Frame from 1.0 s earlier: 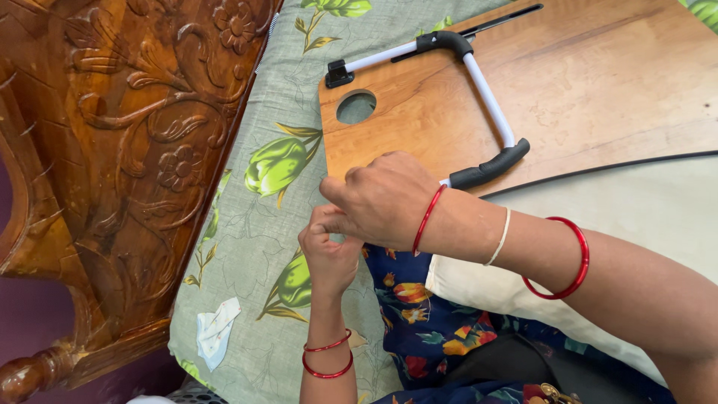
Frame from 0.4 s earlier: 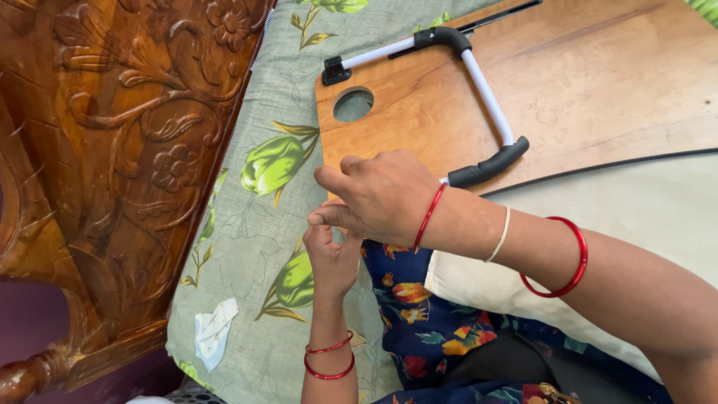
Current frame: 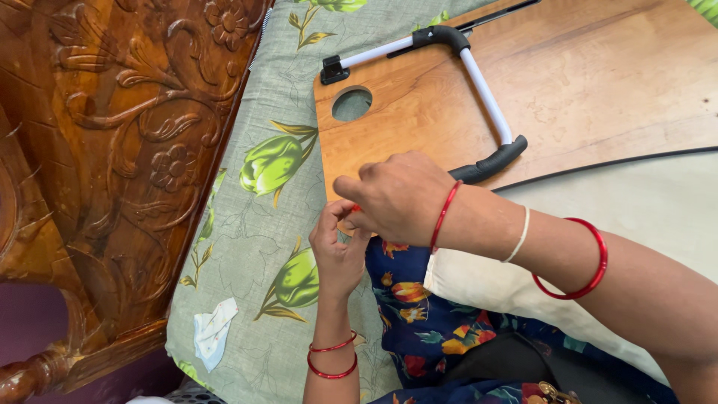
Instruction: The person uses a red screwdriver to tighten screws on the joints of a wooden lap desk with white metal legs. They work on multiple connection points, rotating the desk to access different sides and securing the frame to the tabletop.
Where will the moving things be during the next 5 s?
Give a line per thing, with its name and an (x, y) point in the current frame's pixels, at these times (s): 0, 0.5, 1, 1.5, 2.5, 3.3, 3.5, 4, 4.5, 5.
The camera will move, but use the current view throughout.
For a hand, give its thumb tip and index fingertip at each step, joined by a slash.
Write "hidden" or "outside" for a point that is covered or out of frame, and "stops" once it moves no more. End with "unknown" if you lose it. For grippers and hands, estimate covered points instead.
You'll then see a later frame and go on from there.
red screwdriver: (356, 209) (383, 203) (405, 163) (400, 152) (444, 119) (451, 139) (451, 137) (491, 169) (432, 192) (429, 192)
wooden lap desk with white legs: (531, 91) (531, 89) (531, 90) (530, 83) (526, 106) (575, 152) (571, 153) (578, 170) (565, 173) (562, 171)
left hand: (374, 219)/(356, 207) (383, 216)/(366, 199) (376, 214)/(329, 171) (374, 210)/(358, 196) (332, 157)/(325, 152) (328, 170)/(338, 169) (366, 119)/(370, 133) (366, 195)/(377, 204) (334, 192)/(370, 183) (332, 192)/(368, 182)
right hand: (355, 221)/(361, 198) (383, 208)/(386, 178) (424, 128)/(424, 139) (433, 122)/(430, 140) (477, 112)/(471, 117) (478, 110)/(479, 114) (487, 96)/(484, 112) (529, 122)/(527, 139) (433, 169)/(451, 171) (429, 170)/(446, 172)

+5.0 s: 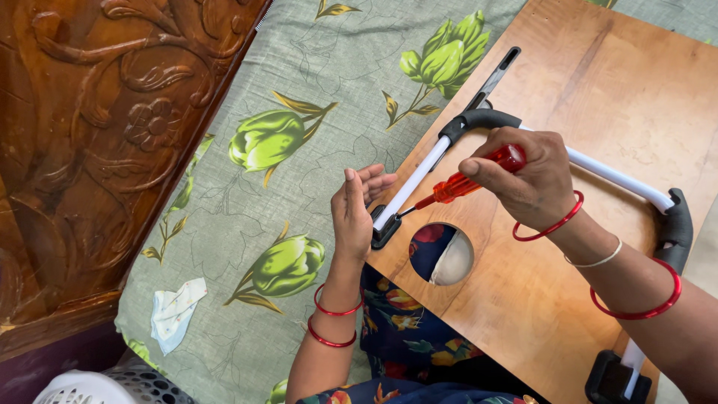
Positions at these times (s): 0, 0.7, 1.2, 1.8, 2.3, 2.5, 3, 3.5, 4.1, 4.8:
red screwdriver: (455, 187) (444, 183) (446, 199) (418, 176) (426, 185) (422, 191) (431, 183) (428, 182) (423, 179) (439, 175)
wooden lap desk with white legs: (586, 185) (595, 182) (605, 183) (598, 180) (597, 181) (599, 180) (598, 178) (593, 179) stops
left hand: (346, 173)/(380, 168) (417, 207)/(416, 191) (419, 212)/(422, 200) (408, 197)/(408, 197) (410, 201)/(411, 194) (408, 202)/(409, 198) (409, 203)/(401, 203) (410, 214)/(410, 214) (408, 211)/(403, 209) (417, 211)/(407, 209)
right hand: (462, 164)/(476, 169) (426, 159)/(421, 111) (414, 134)/(397, 154) (403, 156)/(445, 150) (400, 158)/(436, 149) (407, 173)/(431, 163) (410, 166)/(444, 152) (423, 216)/(413, 201) (399, 189)/(423, 169) (417, 185)/(416, 151)

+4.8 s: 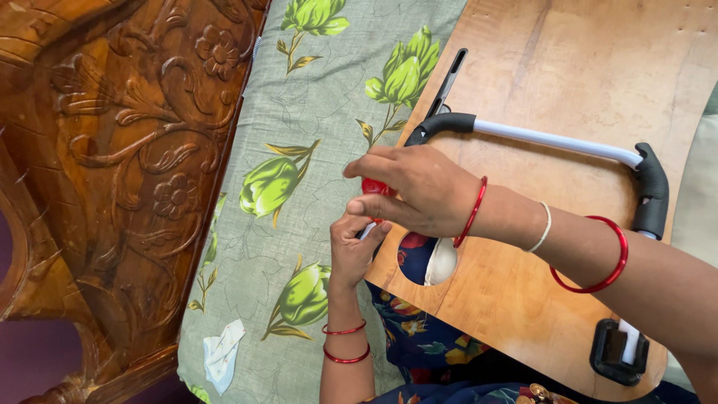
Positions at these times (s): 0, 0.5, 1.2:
red screwdriver: (376, 193) (376, 207) (379, 204)
left hand: (392, 223)/(386, 223) (393, 222)/(385, 218) (396, 212)/(389, 205)
right hand: (353, 209)/(353, 176) (362, 196)/(366, 180) (366, 189)/(360, 171)

